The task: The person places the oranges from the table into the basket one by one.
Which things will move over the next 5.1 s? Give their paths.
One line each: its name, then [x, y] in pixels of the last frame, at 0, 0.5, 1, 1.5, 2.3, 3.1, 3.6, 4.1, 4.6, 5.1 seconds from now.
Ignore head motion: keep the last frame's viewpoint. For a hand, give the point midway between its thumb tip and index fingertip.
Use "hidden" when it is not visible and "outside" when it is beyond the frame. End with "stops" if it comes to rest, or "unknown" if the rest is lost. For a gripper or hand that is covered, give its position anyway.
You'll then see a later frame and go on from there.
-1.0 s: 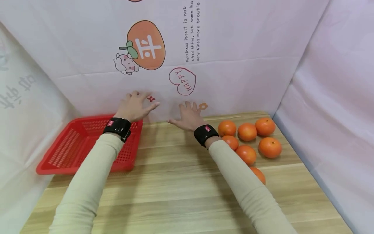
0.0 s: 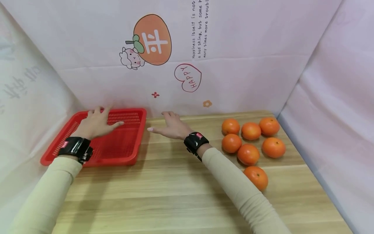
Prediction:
red plastic basket: [98, 137] [98, 137] [98, 137] [98, 137] [100, 136] [101, 136] [103, 135] [106, 135] [109, 136] [112, 135]
left hand: [122, 114] [105, 119] [83, 124] [67, 133] [62, 139] [61, 141] [62, 142] [66, 143] [70, 143] [74, 142]
right hand: [159, 120] [151, 125] [148, 134] [134, 138] [134, 141] [134, 142] [137, 142] [140, 143] [144, 143] [149, 144]

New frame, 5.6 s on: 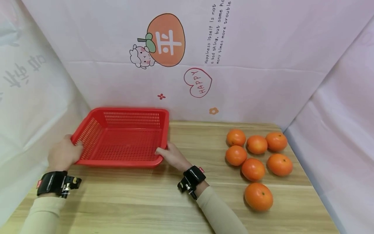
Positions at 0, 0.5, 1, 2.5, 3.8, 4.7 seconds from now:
red plastic basket: [122, 138] [129, 137] [138, 138] [155, 139] [173, 139] [181, 139]
left hand: [78, 140] [86, 140] [98, 137] [115, 138] [133, 137] [142, 137]
right hand: [159, 148] [166, 148] [178, 148] [195, 150] [213, 152] [220, 152]

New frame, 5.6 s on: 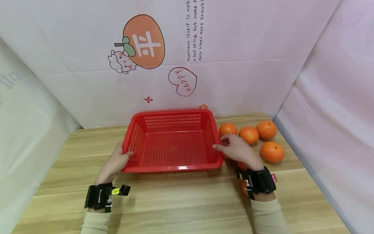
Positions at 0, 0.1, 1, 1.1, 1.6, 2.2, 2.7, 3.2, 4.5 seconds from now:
right hand: [220, 145] [223, 142] [245, 162] [247, 166] [248, 181] [248, 186] [249, 186] [242, 194] [239, 190]

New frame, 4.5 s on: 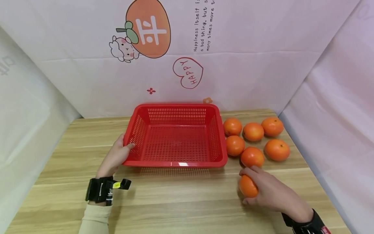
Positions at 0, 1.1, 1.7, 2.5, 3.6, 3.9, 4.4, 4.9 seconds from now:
orange: [251, 185] [240, 171] [231, 162] [219, 152] [200, 142] [197, 141] [189, 137] [182, 132]
right hand: [244, 190] [233, 173] [225, 165] [213, 154] [194, 146] [192, 145] [184, 141] [177, 137]

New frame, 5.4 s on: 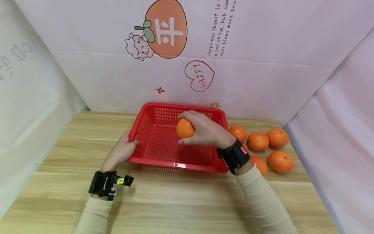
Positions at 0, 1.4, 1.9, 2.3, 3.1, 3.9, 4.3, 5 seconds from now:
orange: [186, 128] [174, 128] [167, 129] [165, 130] [161, 129] stops
right hand: [181, 133] [170, 131] [165, 131] [162, 132] [159, 129] [158, 127] [158, 125] [161, 125]

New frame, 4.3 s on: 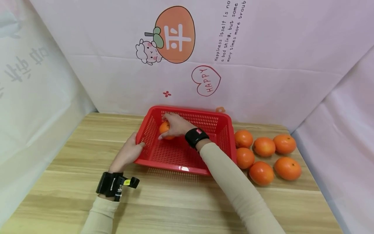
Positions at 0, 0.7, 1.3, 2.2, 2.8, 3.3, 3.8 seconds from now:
right hand: [164, 128] [167, 128] [172, 130] [193, 130] [212, 135] [228, 137] [243, 143]

